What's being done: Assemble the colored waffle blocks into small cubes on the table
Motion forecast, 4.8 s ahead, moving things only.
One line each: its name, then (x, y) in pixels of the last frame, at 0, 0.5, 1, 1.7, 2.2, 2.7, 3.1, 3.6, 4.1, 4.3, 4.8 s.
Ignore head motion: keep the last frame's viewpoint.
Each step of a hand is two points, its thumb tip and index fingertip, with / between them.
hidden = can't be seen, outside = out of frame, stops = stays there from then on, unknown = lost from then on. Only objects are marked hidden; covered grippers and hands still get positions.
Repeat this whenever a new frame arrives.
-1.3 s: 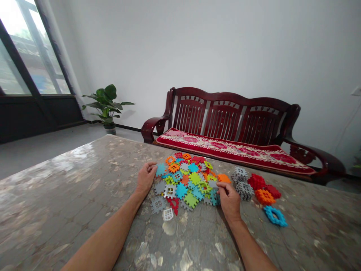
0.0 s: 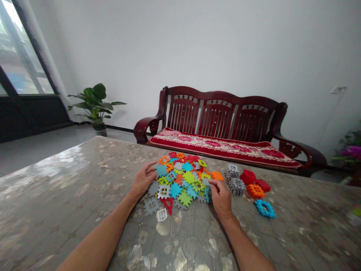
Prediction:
bright blue solid waffle block: (187, 167) (187, 167) (187, 167) (187, 167) (187, 167) (187, 167) (188, 165) (199, 179) (198, 189) (196, 190) (218, 180)
left hand: (159, 173)/(157, 163) (163, 174)/(162, 167) (158, 172)/(160, 169) (166, 180)/(167, 179) (164, 173)/(166, 174) (179, 166)/(179, 165) (185, 169)/(184, 165) (188, 177)/(195, 177) (187, 186)/(194, 188) (186, 183)/(193, 181) (140, 173)/(137, 167)
right hand: (213, 185)/(209, 182) (212, 185)/(208, 183) (200, 192)/(197, 186) (199, 193)/(196, 187) (204, 187)/(200, 184) (206, 186)/(201, 182) (207, 186)/(201, 183) (201, 187)/(207, 173) (197, 194)/(200, 178) (197, 195)/(198, 179) (221, 185)/(219, 167)

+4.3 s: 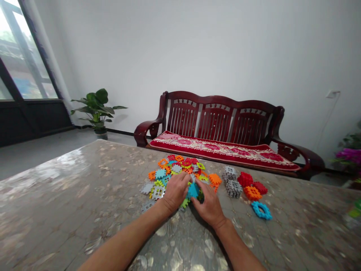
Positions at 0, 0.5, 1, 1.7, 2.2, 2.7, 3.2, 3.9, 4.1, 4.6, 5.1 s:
bright blue solid waffle block: (193, 191) (214, 181) (254, 193) (261, 208) stops
light blue solid waffle block: (190, 193) (190, 193) (190, 193) (190, 193) (190, 193) (190, 193) (192, 189) (201, 179) (196, 180) (197, 185) (187, 201)
left hand: (183, 185)/(190, 183) (139, 175)/(136, 170) (142, 176)/(141, 171) (142, 176)/(142, 172) (145, 173)/(146, 172) (150, 173)/(151, 174) stops
right hand: (194, 197)/(195, 180) (217, 187)/(215, 169) (256, 199)/(253, 184) (269, 214)/(262, 196) (248, 201)/(243, 194) (203, 199)/(203, 180) (194, 193)/(190, 187) (205, 181)/(202, 177) (203, 183)/(202, 174) (205, 185)/(204, 176) (209, 183)/(209, 179)

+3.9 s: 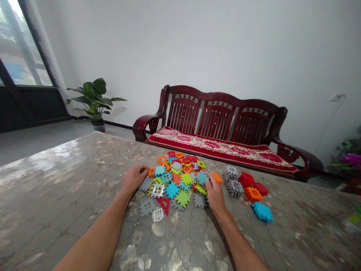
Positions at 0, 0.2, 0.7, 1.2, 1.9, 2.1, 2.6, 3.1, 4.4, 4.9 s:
light blue solid waffle block: (202, 178) (197, 179) (199, 184) (188, 201) stops
green lattice waffle block: (204, 177) (204, 177) (204, 177) (204, 177) (204, 177) (204, 177) (204, 177) (202, 177) (227, 203) (229, 204)
right hand: (207, 180)/(203, 176) (204, 182)/(202, 173) (205, 185)/(205, 175) (210, 183)/(210, 178) (212, 190)/(209, 186) (209, 191)/(205, 189) (213, 185)/(209, 179) (206, 182)/(202, 171) (236, 211)/(228, 200) (230, 208)/(230, 198)

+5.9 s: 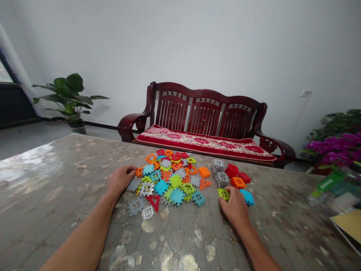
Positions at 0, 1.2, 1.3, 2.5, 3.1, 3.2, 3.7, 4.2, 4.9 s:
green open-frame waffle block: (191, 160) (191, 160) (191, 160) (195, 169) (196, 184) (196, 184) (196, 185) (200, 187) (226, 193)
right hand: (224, 197)/(225, 190) (197, 172)/(194, 168) (197, 168)/(194, 164) (200, 168)/(195, 165) (197, 189)/(196, 177) (196, 189)/(196, 177) (198, 191)/(194, 177) (206, 195)/(197, 176) (232, 201)/(225, 184)

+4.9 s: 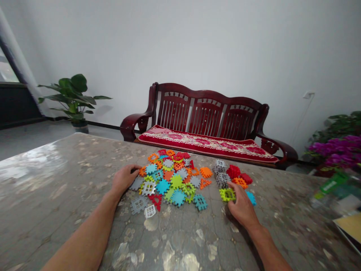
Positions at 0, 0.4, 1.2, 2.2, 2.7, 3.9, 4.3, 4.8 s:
left hand: (138, 170)/(141, 169) (138, 170)/(141, 169) (139, 171)/(141, 170) (147, 176)/(149, 169) (146, 174)/(148, 175) (191, 161)/(189, 157) (190, 164)/(188, 163) unknown
right hand: (233, 201)/(227, 184) (231, 200)/(226, 188) (230, 202)/(224, 197) (194, 185)/(194, 178) (202, 183)/(196, 182) (199, 181)/(193, 180) stops

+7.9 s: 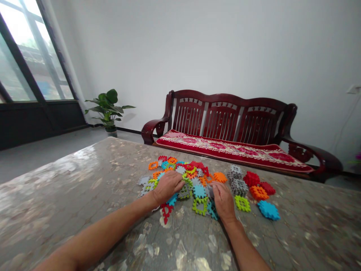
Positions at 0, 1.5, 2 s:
left hand: (185, 181)/(179, 185) (142, 169)/(142, 164) (145, 174)/(147, 172)

